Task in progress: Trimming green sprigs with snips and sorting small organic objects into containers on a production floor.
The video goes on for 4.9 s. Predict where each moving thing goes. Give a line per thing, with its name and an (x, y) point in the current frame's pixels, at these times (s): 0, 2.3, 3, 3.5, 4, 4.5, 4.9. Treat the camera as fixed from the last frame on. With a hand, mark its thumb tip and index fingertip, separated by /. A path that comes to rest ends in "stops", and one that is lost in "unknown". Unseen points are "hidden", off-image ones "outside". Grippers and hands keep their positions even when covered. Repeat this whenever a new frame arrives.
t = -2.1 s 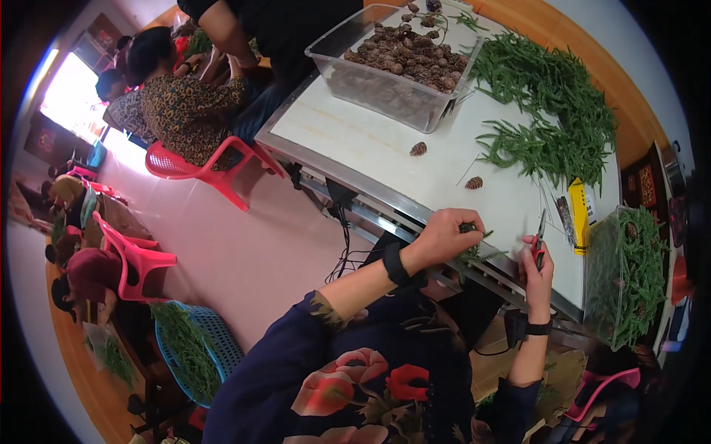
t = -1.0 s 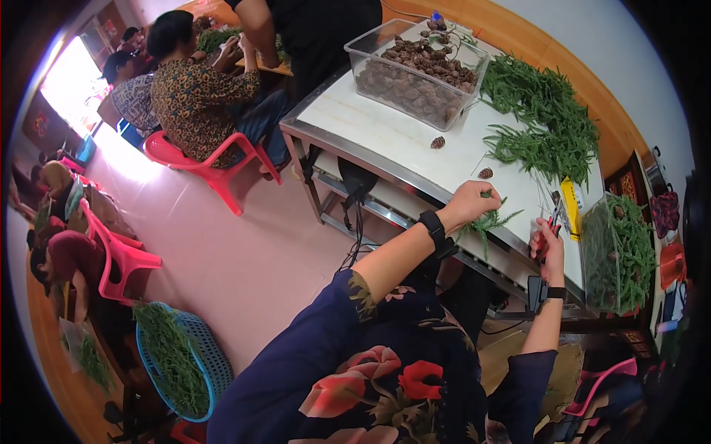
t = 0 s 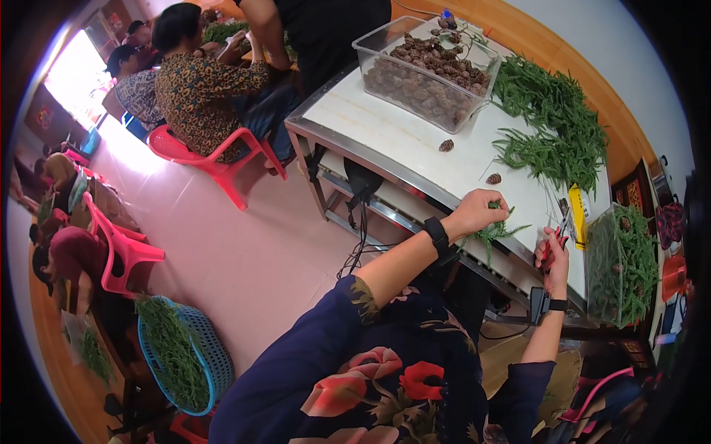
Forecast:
green sprig: (494, 230) (495, 229) (494, 229) (472, 206) (472, 202) stops
left hand: (504, 216)/(502, 216) (505, 216)/(503, 215) (504, 216)/(502, 216) (478, 185)/(475, 183) (474, 180)/(470, 180) stops

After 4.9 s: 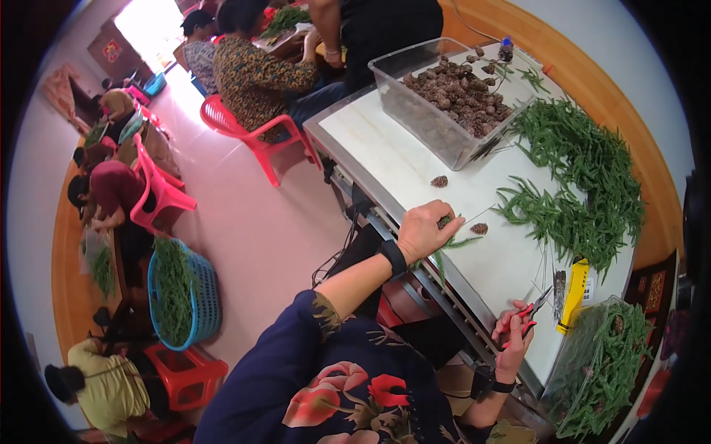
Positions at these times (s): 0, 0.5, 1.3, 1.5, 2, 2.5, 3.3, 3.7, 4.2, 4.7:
red-handled snips: (529, 314) (530, 314) (516, 301) (516, 296) stops
green sprig: (446, 243) (449, 245) (447, 248) (447, 247) (453, 249) (469, 266) (482, 278) (484, 285) stops
left hand: (460, 221)/(450, 220) (461, 228)/(454, 225) (458, 229)/(452, 227) (458, 227)/(452, 226) (463, 233)/(463, 232) (481, 250)/(482, 244) (485, 259)/(485, 256) stops
right hand: (518, 315)/(517, 302) (518, 310)/(525, 302) (504, 307)/(528, 298) (505, 303)/(529, 294) (506, 299)/(528, 289) (488, 285)/(493, 280) (495, 280)/(495, 289) (503, 279)/(504, 290) (502, 281)/(502, 291) (501, 285)/(503, 289)

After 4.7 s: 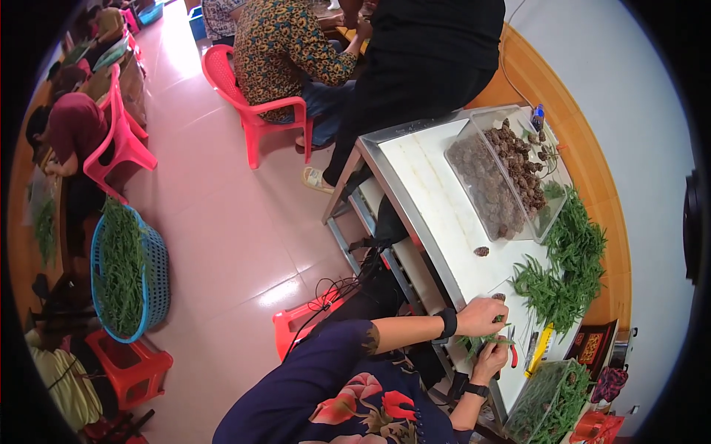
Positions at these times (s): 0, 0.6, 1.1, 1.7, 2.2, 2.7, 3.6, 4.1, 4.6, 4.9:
green sprig: (483, 340) (481, 338) (490, 339) (522, 398) hidden hidden hidden hidden hidden hidden
left hand: (500, 325)/(497, 321) (498, 324)/(495, 323) (494, 331)/(500, 325) (488, 352)/(505, 334) (490, 317)/(495, 306) (489, 317)/(490, 313) stops
right hand: (495, 339)/(494, 341) (495, 337)/(494, 338) (496, 339)/(493, 337) (533, 409)/(533, 406) outside outside outside (527, 443)/(533, 442) outside/(550, 443) (554, 431)/(565, 426)

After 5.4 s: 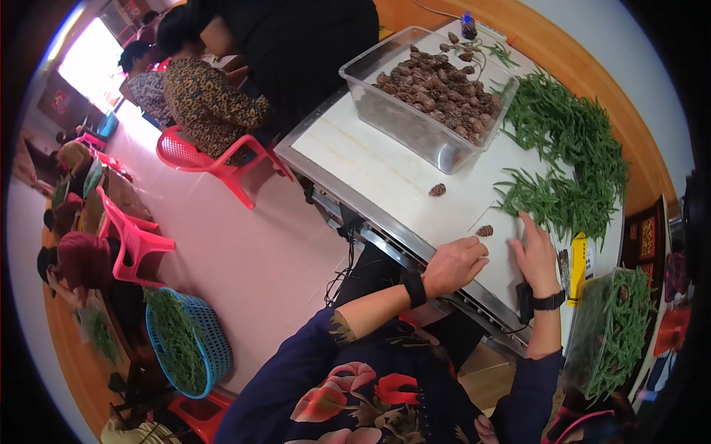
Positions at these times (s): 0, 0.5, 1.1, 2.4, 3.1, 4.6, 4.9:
branched green sprig: hidden (537, 205) (549, 233) (494, 247) (487, 254) (480, 258) (478, 261)
left hand: (485, 260)/(483, 256) (483, 261)/(482, 257) (480, 258)/(482, 251) (482, 255)/(482, 243) (475, 253)/(476, 256) (477, 263)/(482, 259) (474, 270)/(479, 265)
right hand: (517, 243)/(522, 219) (542, 223)/(540, 215) (564, 254)/(564, 240) (513, 268)/(508, 259) (508, 277)/(503, 267) (512, 273)/(518, 262) (515, 265)/(508, 259)

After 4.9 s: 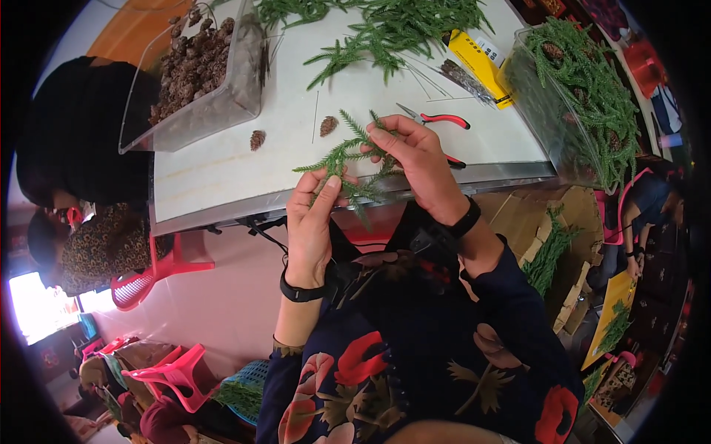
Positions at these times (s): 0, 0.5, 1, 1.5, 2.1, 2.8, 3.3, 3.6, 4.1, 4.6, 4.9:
branched green sprig: (349, 159) (358, 167) (323, 191) (329, 169) (328, 168) (323, 78) stops
left hand: (335, 179)/(342, 166) (332, 169)/(332, 159) (295, 190)/(305, 189) (293, 167)/(302, 165) (293, 166)/(301, 163) (287, 102)/(292, 93) (272, 157)/(271, 162) (275, 157)/(271, 173) (280, 157)/(275, 171) stops
right hand: (375, 132)/(366, 132) (364, 162)/(363, 148) (374, 135)/(375, 123) (437, 51)/(443, 48) (402, 86)/(410, 83) (438, 126)/(445, 122) (375, 59)/(385, 53) (238, 11)/outside (166, 113)/(164, 106) (159, 76)/(159, 77) (168, 63)/(168, 65)

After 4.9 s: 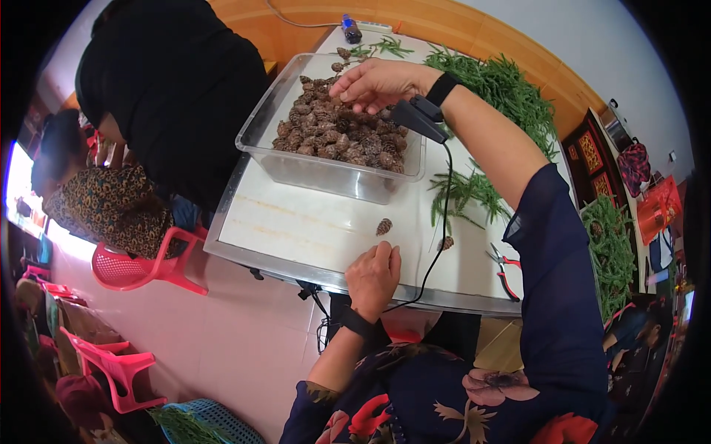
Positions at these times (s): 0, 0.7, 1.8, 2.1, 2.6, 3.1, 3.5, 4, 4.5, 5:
small brown pine cone: (339, 99) (464, 160) stops
small brown pine cone: hidden hidden (329, 78) (419, 54) (445, 159) stops
small brown pine cone: hidden hidden hidden hidden hidden hidden (326, 117) (477, 158) hidden hidden
right hand: (343, 98)/(334, 98) (456, 113)/(460, 112) (335, 82)/(334, 75) (427, 61)/(421, 58) (458, 132)/(460, 136) (310, 131)/(327, 116) (324, 118)/(332, 115) (460, 129)/(466, 134) (331, 129)/(331, 118) (376, 96)/(371, 94)

